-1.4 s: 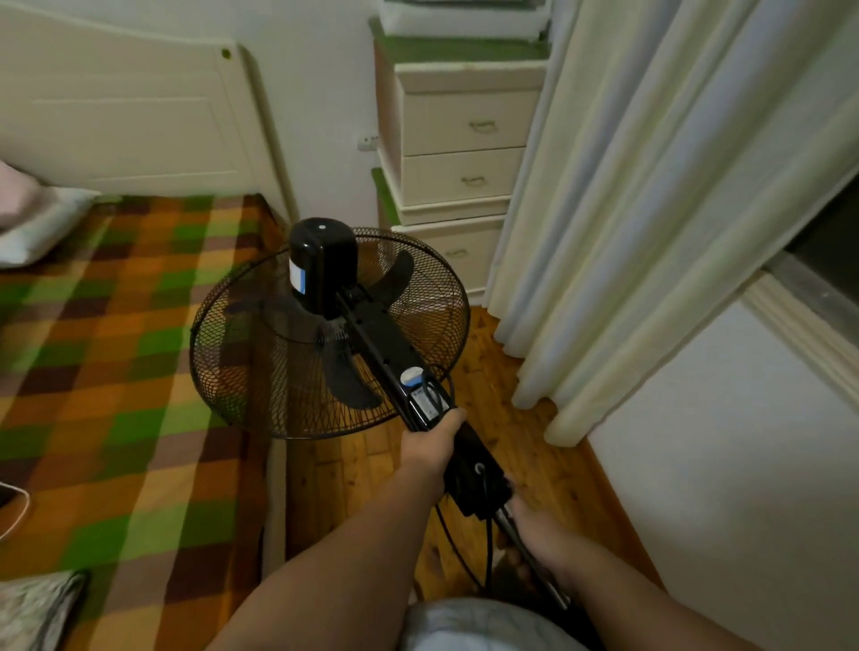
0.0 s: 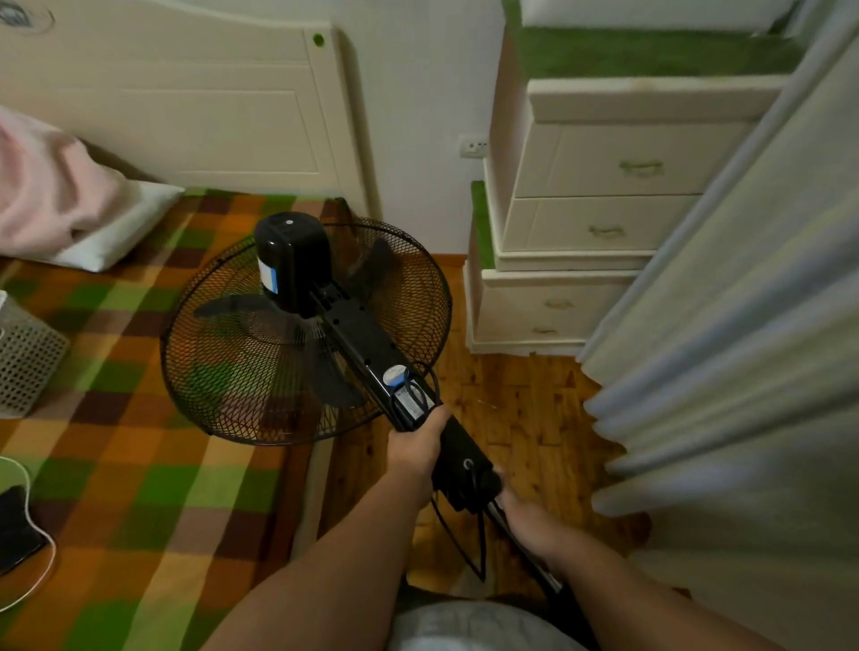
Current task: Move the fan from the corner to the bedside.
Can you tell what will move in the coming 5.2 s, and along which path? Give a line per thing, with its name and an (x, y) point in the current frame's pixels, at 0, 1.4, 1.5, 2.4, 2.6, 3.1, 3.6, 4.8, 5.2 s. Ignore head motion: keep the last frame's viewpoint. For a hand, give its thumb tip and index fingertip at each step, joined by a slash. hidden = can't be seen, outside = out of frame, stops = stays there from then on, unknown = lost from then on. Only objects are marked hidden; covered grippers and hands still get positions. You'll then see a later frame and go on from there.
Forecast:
black pedestal fan: (369, 349) (274, 215) (272, 212) (253, 214) (244, 213) (215, 218) (185, 217) (265, 185) (292, 182)
left hand: (452, 409)/(425, 423) (343, 259)/(334, 270) (342, 253)/(331, 267) (362, 245)/(337, 256) (357, 236)/(332, 251) (323, 247)/(300, 253) (284, 248)/(260, 249) (351, 211)/(324, 206) (371, 216)/(349, 201)
right hand: (494, 462)/(499, 502) (380, 278)/(391, 341) (377, 270)/(391, 337) (401, 290)/(399, 298) (396, 292)/(395, 299) (363, 284)/(369, 301) (327, 280)/(320, 299) (356, 232)/(342, 249) (370, 228)/(357, 241)

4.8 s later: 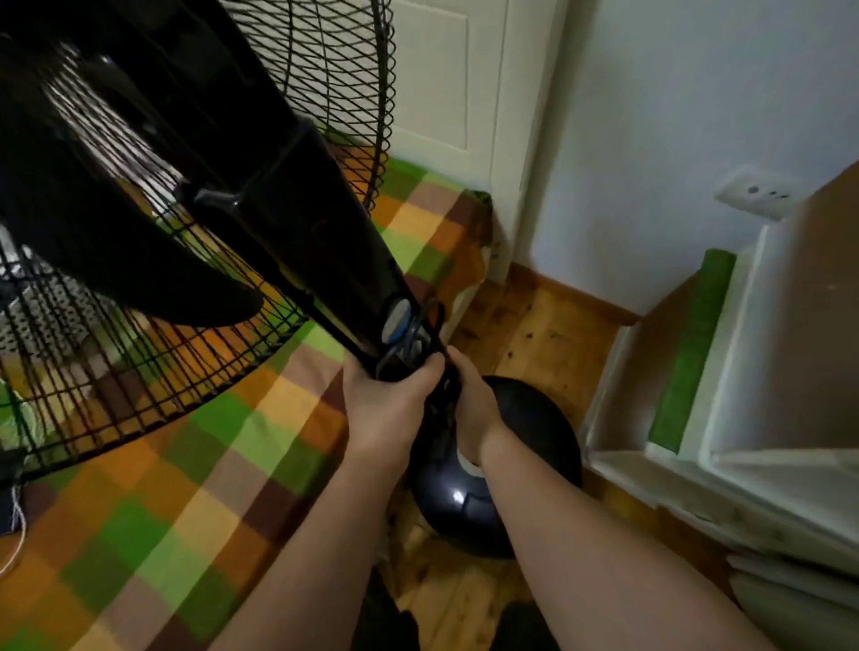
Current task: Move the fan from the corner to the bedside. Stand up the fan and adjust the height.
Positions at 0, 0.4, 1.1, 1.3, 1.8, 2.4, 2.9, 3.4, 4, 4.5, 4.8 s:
black pedestal fan: (315, 235) (375, 223) (474, 258) (483, 293) (505, 307) (548, 307) (553, 317) stops
left hand: (439, 355)/(394, 324) (485, 345)/(451, 312) (553, 364)/(506, 326) (571, 382)/(520, 346) (564, 406)/(554, 403) (612, 527)/(615, 501) (721, 639)/(716, 584) outside/(787, 624) outside/(785, 641) outside/(731, 609) outside/(705, 613)
right hand: (448, 351)/(419, 359) (484, 332)/(456, 336) (539, 341)/(510, 350) (551, 356)/(528, 369) (606, 399)/(593, 387) (594, 493)/(601, 483) (738, 593)/(785, 584) outside outside outside/(850, 619) outside/(846, 643)

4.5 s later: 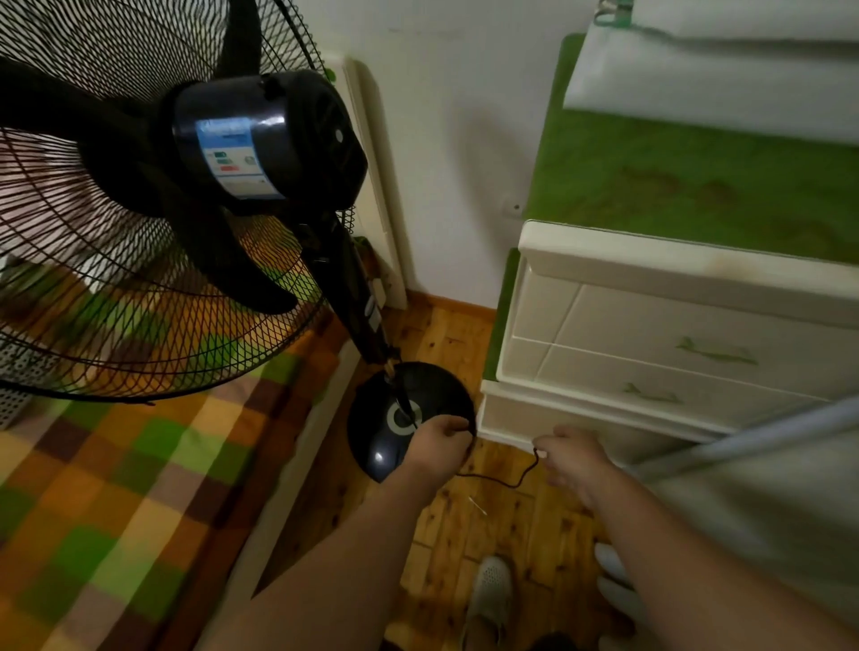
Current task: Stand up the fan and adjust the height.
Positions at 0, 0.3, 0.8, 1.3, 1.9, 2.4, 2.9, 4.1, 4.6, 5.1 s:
black pedestal fan: (342, 285) (342, 285) (342, 285) (342, 285) (343, 272) (347, 266) (349, 269) (361, 287) (368, 297) hidden
left hand: (464, 434)/(464, 421) (454, 442)/(453, 429) (413, 454)/(414, 442) (353, 424)/(356, 414) (353, 340)/(342, 329) (382, 327)/(374, 310) (380, 328)/(380, 315) (373, 325)/(383, 324) (372, 324)/(383, 315) unknown
right hand: (533, 442)/(554, 428) (538, 442)/(538, 433) (510, 447)/(514, 446) (420, 400)/(432, 395) (346, 341)/(373, 302) (345, 322)/(360, 303) (361, 315)/(342, 323) (349, 338)/(366, 312) (353, 345)/(377, 324) unknown

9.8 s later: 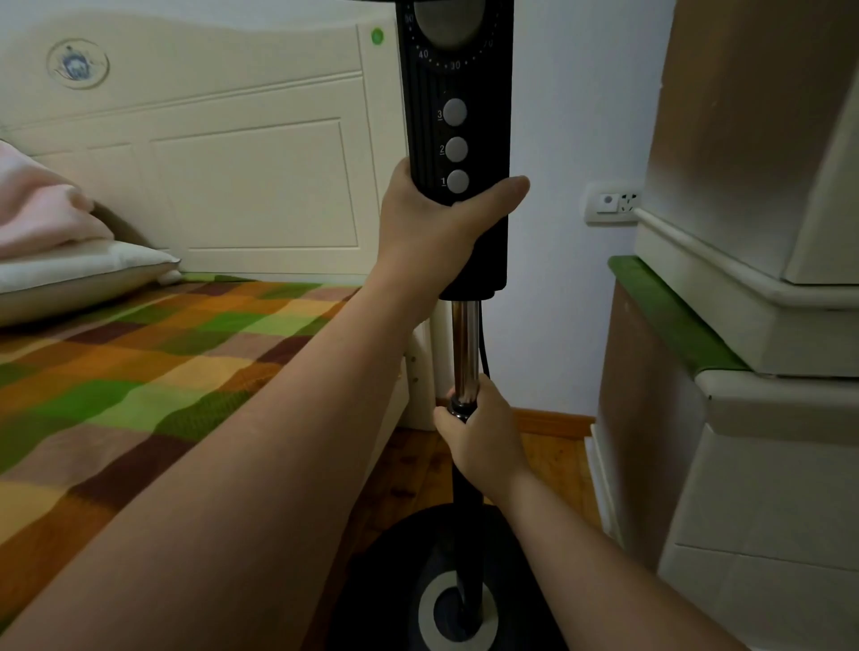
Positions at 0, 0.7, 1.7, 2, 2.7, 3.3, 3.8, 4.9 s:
right hand: (434, 405)/(444, 399) (431, 404)/(445, 398) (435, 401)/(451, 410) (423, 401)/(450, 405) (435, 427)/(441, 416) (434, 425)/(447, 415) (419, 419)/(465, 405) (430, 422)/(458, 405)

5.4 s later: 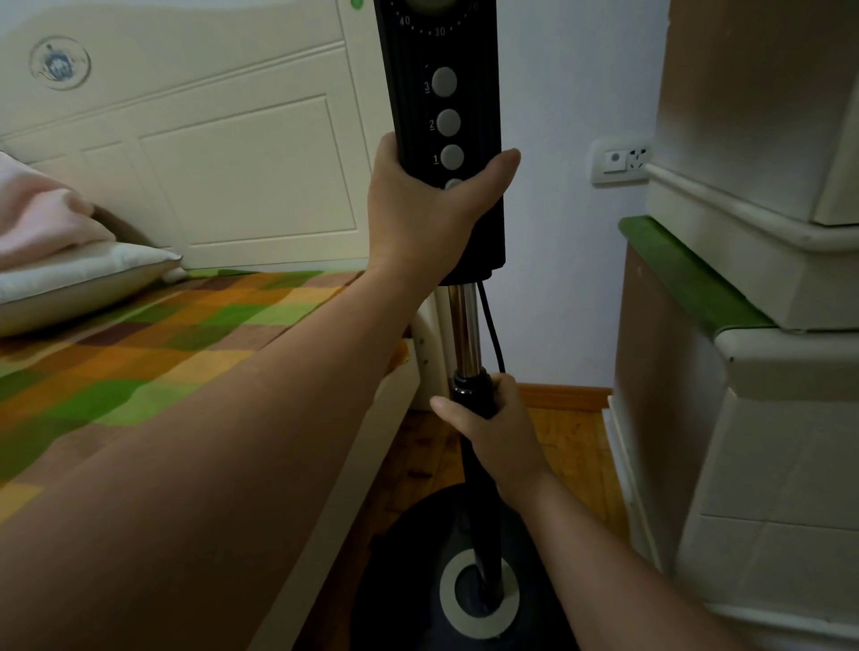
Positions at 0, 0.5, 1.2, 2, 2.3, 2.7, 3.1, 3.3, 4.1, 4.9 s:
black pedestal fan: (450, 123) (452, 134) (452, 157) (454, 187) (455, 200) (457, 217) (459, 236) (459, 246) (460, 269) (461, 263)
left hand: (507, 163)/(445, 135) (507, 170)/(446, 145) (507, 195)/(447, 167) (508, 219)/(447, 192) (507, 231)/(449, 202) (508, 246)/(450, 216) (509, 263)/(453, 233) (511, 271)/(454, 239) (510, 293)/(455, 259) (488, 234)/(440, 200)
right hand: (433, 400)/(458, 384) (444, 412)/(459, 396) (447, 411)/(458, 400) (445, 410)/(457, 393) (445, 408)/(459, 388) (446, 408)/(459, 387) (446, 406)/(461, 385) (448, 406)/(460, 388) (445, 410)/(457, 386) (447, 419)/(456, 407)

